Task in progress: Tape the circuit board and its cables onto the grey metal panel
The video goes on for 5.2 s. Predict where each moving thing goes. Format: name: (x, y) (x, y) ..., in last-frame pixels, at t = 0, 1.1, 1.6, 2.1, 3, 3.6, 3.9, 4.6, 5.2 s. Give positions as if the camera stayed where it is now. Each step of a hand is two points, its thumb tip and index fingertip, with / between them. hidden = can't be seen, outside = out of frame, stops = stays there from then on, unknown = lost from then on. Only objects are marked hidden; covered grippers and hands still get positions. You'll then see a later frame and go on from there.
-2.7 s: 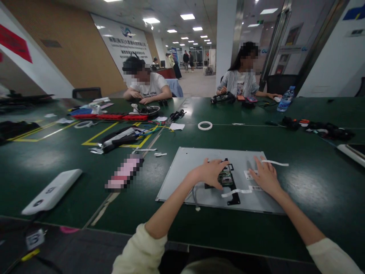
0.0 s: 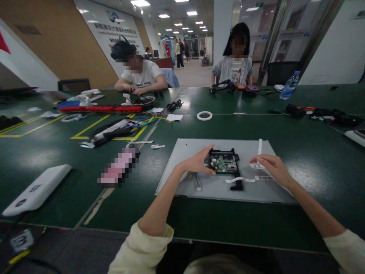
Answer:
white tape strip: (260, 150) (259, 154) (258, 154) (258, 154) (257, 154) (257, 154) (257, 154) (236, 166) (235, 164)
left hand: (214, 175)/(214, 145) (215, 171)/(213, 143) (215, 168)/(213, 143) (215, 167)/(212, 141) (213, 170)/(213, 145) (214, 170)/(213, 144) (214, 170)/(213, 144) (229, 153)/(233, 153) (229, 162)/(227, 166)
right hand: (258, 160)/(252, 163) (257, 153)/(252, 161) (257, 154)/(251, 161) (256, 154)/(251, 161) (255, 157)/(251, 163) (255, 157)/(252, 164) (256, 157)/(253, 164) (256, 172)/(261, 186) (241, 166)/(237, 164)

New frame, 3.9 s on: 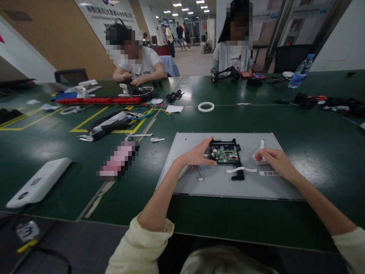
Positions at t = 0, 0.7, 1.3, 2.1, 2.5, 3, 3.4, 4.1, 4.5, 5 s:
white tape strip: (262, 148) (240, 163) (237, 160) (238, 153) (240, 151) (240, 154) (240, 158) (237, 156) (240, 141) (238, 143)
left hand: (215, 164)/(214, 137) (232, 147)/(236, 147) (231, 157)/(229, 161) (227, 153)/(231, 152) (228, 154)/(233, 144) (232, 159)/(239, 142) (234, 161)/(234, 157) (228, 149)/(227, 154) (232, 133)/(230, 137) (229, 136)/(231, 137)
right hand: (260, 152)/(256, 159) (262, 169)/(267, 184) (245, 161)/(240, 159) (252, 160)/(245, 151) (255, 161)/(247, 155) (255, 164)/(244, 158) (252, 164)/(243, 157) (248, 161)/(243, 156) (245, 142)/(244, 146) (244, 145)/(244, 143)

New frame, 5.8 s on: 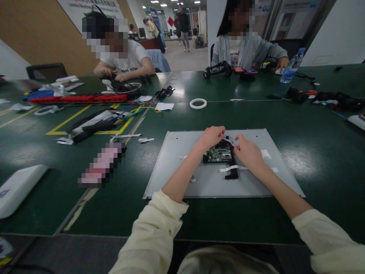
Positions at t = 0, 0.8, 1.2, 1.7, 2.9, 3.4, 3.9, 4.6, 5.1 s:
white tape strip: (234, 167) (234, 167) (234, 167) (231, 167) (234, 163) (234, 160) (232, 154) (233, 151) (233, 161)
left hand: (222, 136)/(224, 135) (213, 131)/(214, 130) (225, 139)/(226, 143) (220, 150)/(222, 153) (232, 165)/(232, 169) (232, 162)/(233, 166) (228, 155)/(228, 159) (225, 154)/(227, 153) (227, 161)/(227, 168)
right hand: (236, 146)/(236, 141) (247, 148)/(245, 146) (241, 158)/(238, 162) (236, 165)/(239, 168) (237, 165)/(238, 166) (235, 161)/(239, 162) (238, 155)/(235, 153) (240, 155)/(236, 153) (240, 161)/(244, 168)

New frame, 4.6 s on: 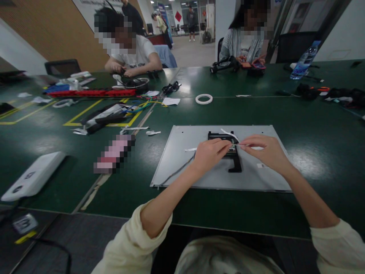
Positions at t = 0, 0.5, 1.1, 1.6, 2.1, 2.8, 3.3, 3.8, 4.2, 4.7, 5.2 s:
white tape strip: (236, 145) (237, 154) (238, 159) (238, 160) (237, 160) (237, 161) (236, 161) (235, 161) (228, 166) stops
left hand: (229, 147)/(230, 146) (230, 154)/(230, 161) (230, 161)/(227, 168) (230, 161)/(227, 167) (230, 163)/(226, 167) (228, 163)/(222, 166) (227, 163)/(219, 165) (219, 166)/(215, 168) (193, 140)/(190, 144) (197, 149)/(195, 148) (197, 150)/(199, 149)
right hand: (244, 148)/(239, 146) (243, 155)/(247, 162) (247, 161)/(250, 167) (248, 162)/(250, 168) (245, 163)/(249, 168) (247, 165)/(253, 174) (250, 164)/(262, 171) (251, 164)/(261, 171) (248, 151)/(256, 161) (233, 160)/(226, 151) (229, 166)/(220, 154)

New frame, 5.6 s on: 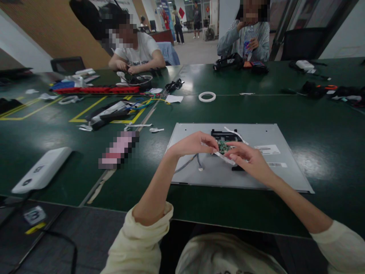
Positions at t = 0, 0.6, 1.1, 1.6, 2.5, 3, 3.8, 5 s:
white tape strip: (225, 158) (219, 151) (220, 149) (221, 144) (229, 141) (230, 141) (206, 141) (205, 146)
grey cable bundle: (196, 157) (196, 157) (196, 157) (196, 157) (195, 148) (199, 143) (198, 146) (198, 148)
left hand: (216, 152)/(219, 153) (216, 143)/(218, 140) (216, 143)/(214, 142) (210, 132)/(211, 138) (193, 149)/(202, 145) (190, 145)/(199, 145) (194, 146)/(201, 143) (205, 151)/(211, 137)
right hand: (231, 159)/(225, 146) (232, 163)/(224, 160) (236, 160)/(228, 156) (239, 154)/(234, 149) (243, 149)/(238, 144) (243, 149)/(238, 144) (210, 153)/(207, 152) (204, 165)/(202, 163)

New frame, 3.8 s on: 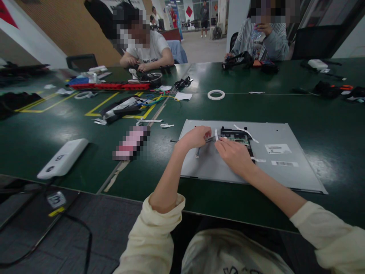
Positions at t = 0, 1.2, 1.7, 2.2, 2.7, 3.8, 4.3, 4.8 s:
white tape strip: (216, 136) (214, 141) (214, 143) (214, 143) stops
left hand: (203, 141)/(210, 139) (214, 146)/(220, 133) (214, 152)/(221, 132) unknown
right hand: (221, 147)/(217, 147) (214, 160)/(211, 157) (213, 164)/(212, 164) (210, 169)/(210, 168) (208, 172)/(208, 174) stops

